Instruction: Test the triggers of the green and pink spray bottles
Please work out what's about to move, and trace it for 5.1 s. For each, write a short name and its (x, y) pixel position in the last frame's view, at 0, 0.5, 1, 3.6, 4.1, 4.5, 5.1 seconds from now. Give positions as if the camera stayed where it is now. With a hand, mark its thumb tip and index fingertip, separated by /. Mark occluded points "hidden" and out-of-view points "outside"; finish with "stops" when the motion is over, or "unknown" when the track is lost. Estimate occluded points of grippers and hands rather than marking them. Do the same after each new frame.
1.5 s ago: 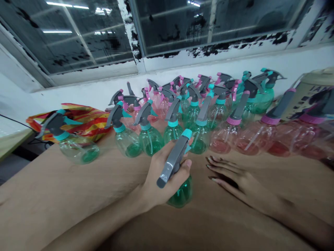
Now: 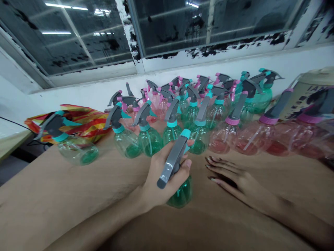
green spray bottle with grey trigger head: (178, 176) (178, 176) (176, 179) (96, 145) stops
green spray bottle with grey trigger head: (124, 136) (124, 136) (124, 136) (124, 136) (121, 148) (114, 182) (164, 189)
left hand: (189, 162)/(194, 145) (189, 161)/(193, 145) (189, 161)/(191, 159) (84, 156)/(76, 143) (65, 184)/(75, 178) (113, 182)/(106, 148) (171, 172)/(178, 154)
right hand: (218, 182)/(207, 166) (217, 182)/(207, 167) (218, 183)/(207, 167) (113, 151)/(128, 133) (110, 147)/(128, 137) (109, 187)/(126, 166) (183, 208)/(184, 183)

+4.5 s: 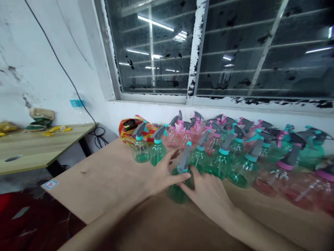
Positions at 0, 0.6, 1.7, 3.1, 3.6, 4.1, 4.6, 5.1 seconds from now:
green spray bottle with grey trigger head: (182, 178) (228, 198) (239, 187) (235, 187) (237, 187) stops
left hand: (189, 176)/(180, 151) (237, 185)/(245, 172) (246, 179)/(255, 169) (240, 178)/(246, 165) (247, 177)/(250, 171) (246, 177)/(250, 178) (248, 177)/(250, 177) (250, 176)/(253, 172)
right hand: (182, 179)/(188, 169) (247, 220)/(239, 202) (259, 218)/(247, 195) stops

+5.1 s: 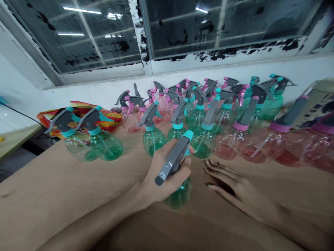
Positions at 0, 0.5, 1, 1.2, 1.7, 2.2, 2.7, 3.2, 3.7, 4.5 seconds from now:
left hand: (190, 160)/(193, 154) (189, 161)/(195, 150) (190, 161)/(197, 148) (190, 161)/(195, 149) (185, 165)/(195, 160) (188, 161)/(194, 152) (187, 161)/(194, 147) (189, 160)/(194, 149) (190, 159)/(193, 159) (186, 180)/(180, 158)

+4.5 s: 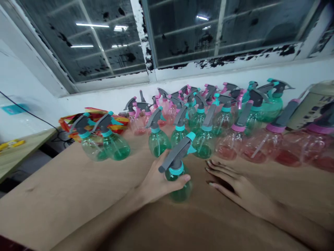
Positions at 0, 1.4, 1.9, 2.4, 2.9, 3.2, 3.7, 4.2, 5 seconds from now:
green spray bottle with grey trigger head: (178, 176) (135, 140) stops
green spray bottle with grey trigger head: (158, 137) (158, 137) (153, 152) (149, 212) (176, 192) (182, 176) (184, 170) stops
left hand: (188, 175)/(182, 156) (136, 142)/(124, 128) (129, 170)/(126, 154) (167, 190)/(164, 163) (189, 168)/(192, 156) (196, 155)/(198, 145) (195, 149)/(195, 154) (198, 156)/(198, 144) (198, 162)/(198, 144)
right hand: (215, 186)/(207, 167) (151, 145)/(164, 132) (146, 157)/(159, 144) (146, 230)/(164, 188) (221, 195)/(214, 173) (224, 189)/(216, 169) stops

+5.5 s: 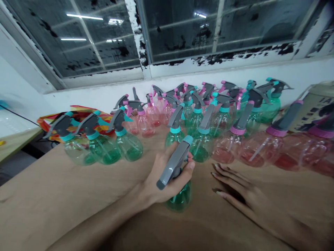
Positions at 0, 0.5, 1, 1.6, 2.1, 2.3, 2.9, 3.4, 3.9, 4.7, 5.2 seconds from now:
left hand: (193, 165)/(191, 161) (192, 164)/(193, 149) (192, 164)/(193, 148) (192, 161)/(192, 156) (191, 162)/(190, 148) (191, 163)/(191, 148) (189, 165)/(190, 148) (190, 164)/(191, 163) (191, 164)/(193, 146) (191, 164)/(193, 149) (191, 167)/(192, 165)

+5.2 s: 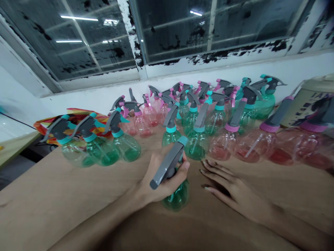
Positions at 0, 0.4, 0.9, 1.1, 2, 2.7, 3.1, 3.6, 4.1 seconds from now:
green spray bottle with grey trigger head: (173, 181) (175, 179) (175, 182) (174, 181) (146, 144) (147, 140) stops
green spray bottle with grey trigger head: (171, 136) (171, 136) (171, 136) (171, 136) (171, 136) (172, 139) (168, 153) (165, 232) (173, 189)
left hand: (186, 165)/(187, 163) (189, 167)/(191, 150) (187, 173)/(184, 150) (182, 185)/(179, 163) (151, 144)/(142, 130) (151, 148)/(133, 125) (150, 178)/(147, 155) (183, 204)/(184, 173) (182, 169)/(190, 155)
right hand: (210, 191)/(201, 172) (211, 191)/(201, 172) (210, 190)/(201, 172) (210, 190)/(201, 172) (180, 151)/(184, 136) (166, 140)/(178, 127) (161, 157)/(175, 143) outside/(175, 198) (218, 201)/(208, 181)

